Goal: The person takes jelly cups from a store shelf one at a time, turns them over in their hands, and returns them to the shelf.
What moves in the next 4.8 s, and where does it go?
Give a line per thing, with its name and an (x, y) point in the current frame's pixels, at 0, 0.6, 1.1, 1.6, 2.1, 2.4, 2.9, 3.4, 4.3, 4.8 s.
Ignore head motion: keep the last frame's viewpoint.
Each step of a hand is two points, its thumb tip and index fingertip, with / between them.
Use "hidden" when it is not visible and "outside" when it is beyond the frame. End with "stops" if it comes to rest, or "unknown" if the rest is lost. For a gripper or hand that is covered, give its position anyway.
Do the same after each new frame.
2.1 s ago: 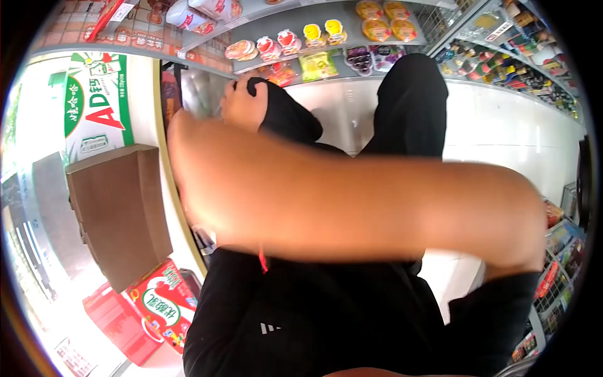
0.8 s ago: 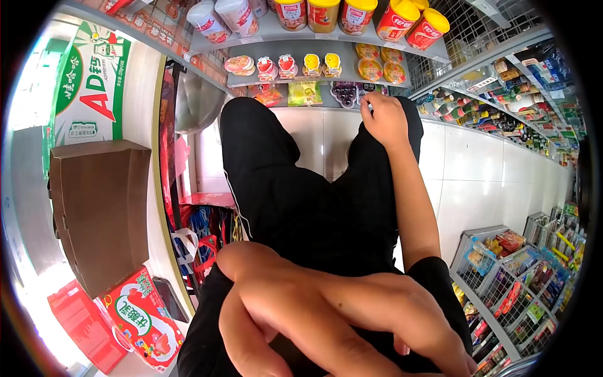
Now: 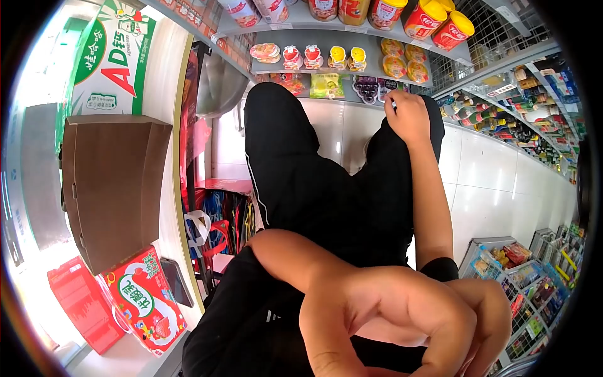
left hand: outside (336, 367)/(374, 332) (297, 367)/(331, 375) (363, 267)/(374, 255) (331, 100)/(331, 108) (323, 120)/(326, 125) (330, 119)/(327, 123) (329, 118)/(328, 120) (315, 105)/(311, 91) (285, 104)/(259, 85)

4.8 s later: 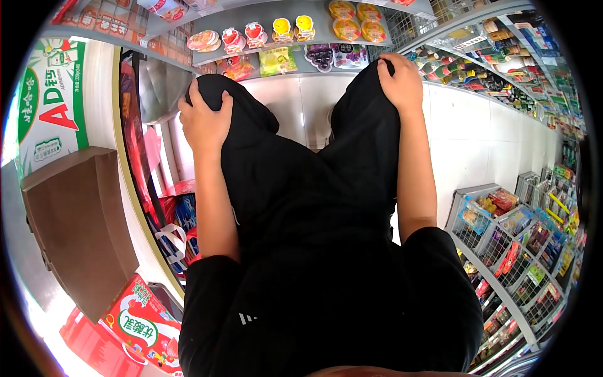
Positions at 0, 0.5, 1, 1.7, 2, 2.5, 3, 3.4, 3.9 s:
left hand: (226, 94)/(194, 80) (225, 93)/(196, 80) (222, 94)/(194, 82) (222, 94)/(194, 82) (219, 92)/(194, 80) (232, 118)/(193, 109) (261, 152)/(197, 137) (261, 126)/(196, 112) (254, 115)/(202, 104)
right hand: (383, 62)/(384, 57) (386, 63)/(387, 58) (385, 63)/(386, 57) (386, 62)/(387, 58) (386, 63)/(387, 58) (375, 65)/(385, 60) (372, 24)/(387, 15) (365, 12)/(377, 7) (359, 6)/outside

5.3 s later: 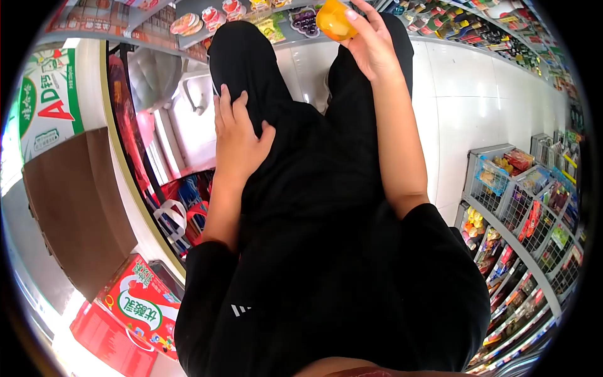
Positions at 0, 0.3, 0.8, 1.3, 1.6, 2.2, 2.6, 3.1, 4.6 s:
orange fruit jelly cup: (336, 20) (336, 15) (323, 8) (298, 11) (294, 19) (283, 32) (289, 33) (277, 39) (279, 40)
left hand: (262, 122)/(246, 95) (271, 67)/(266, 47) (258, 31)/(266, 29) (278, 30)/(275, 22) (291, 36)/(276, 20) (293, 45)/(277, 29) (297, 46)/(279, 27) (265, 33)/(266, 24) (268, 36)/(271, 25)
right hand: (353, 12)/outside (363, 3)/outside outside/(312, 5) outside/(295, 11) (300, 3)/(295, 14) (283, 22)/(285, 17) (297, 28)/(296, 15) (287, 29)/(288, 16) (285, 30)/(287, 30)

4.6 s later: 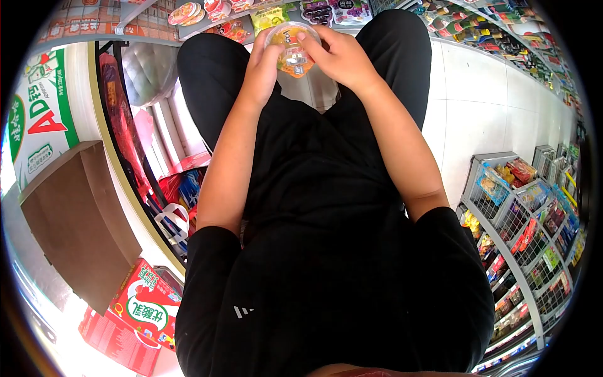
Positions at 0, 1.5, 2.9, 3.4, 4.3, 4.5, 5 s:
orange fruit jelly cup: (293, 49) (291, 32) (306, 26) stops
left hand: (280, 43)/(284, 28) (260, 27)/(298, 26) (276, 34)/(276, 31) (274, 34)/(275, 31) (267, 35)/(272, 33) (271, 35)/(275, 33) (274, 33)/(273, 26)
right hand: (301, 40)/(302, 36) (286, 53)/(303, 27) (298, 43)/(317, 20) (296, 42)/(315, 21) (290, 46)/(312, 21) (291, 45)/(314, 21) (297, 39)/(311, 6)

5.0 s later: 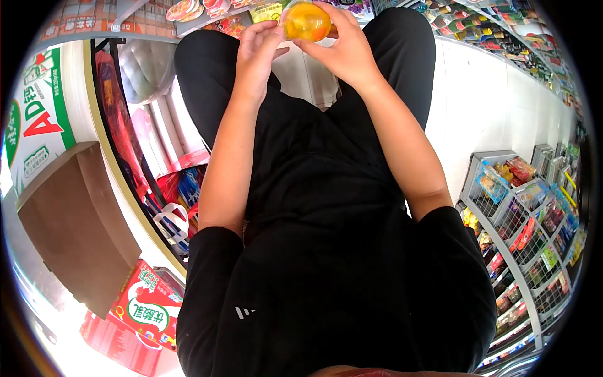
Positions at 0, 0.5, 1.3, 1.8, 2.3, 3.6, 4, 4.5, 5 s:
orange fruit jelly cup: (306, 23) (300, 25) (291, 28) (291, 27) (291, 28) (297, 16) (304, 16) (306, 16) (314, 19)
left hand: (277, 29)/(275, 22) (292, 33)/(288, 23) (292, 39)/(275, 21) (293, 36)/(275, 22) (296, 34)/(275, 18) (312, 46)/(272, 14) (297, 34)/(277, 18) (295, 34)/(284, 32) (298, 38)/(293, 41)
right hand: (302, 36)/(316, 3) (299, 48)/(309, 7) (295, 37)/(304, 14) (297, 35)/(304, 15) (300, 27)/(307, 10) (315, 15)/outside (322, 13)/outside (325, 11)/outside (338, 3)/(323, 1)

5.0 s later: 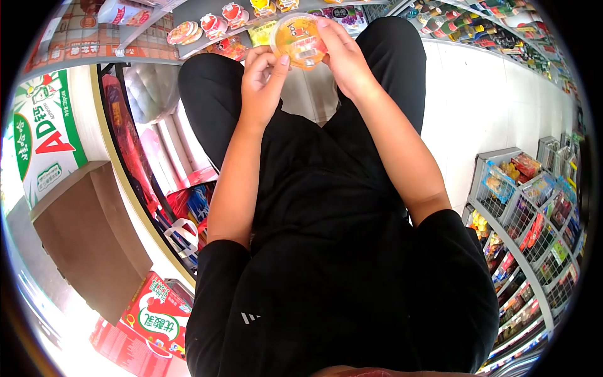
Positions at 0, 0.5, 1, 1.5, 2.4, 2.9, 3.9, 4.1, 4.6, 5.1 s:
orange fruit jelly cup: (301, 41) (311, 49) (302, 56) (294, 59) (288, 59) (290, 60) (294, 61) (283, 55) (310, 32) outside
left hand: (288, 60)/(284, 63) (281, 56)/(289, 49) (293, 64)/(294, 49) (288, 69)/(286, 48) (280, 60)/(286, 48) (277, 55)/(286, 48) (268, 55)/(288, 61) (257, 51)/(289, 54) (263, 42)/(302, 46) (293, 37)/(319, 48)
right hand: (320, 23)/(308, 22) (327, 22)/(308, 26) (316, 26)/(299, 37) (295, 56)/(288, 38) (286, 66)/(286, 39) (287, 50)/(283, 42) (293, 48)/(284, 41) (291, 57)/(281, 38) (322, 23)/(313, 33) outside

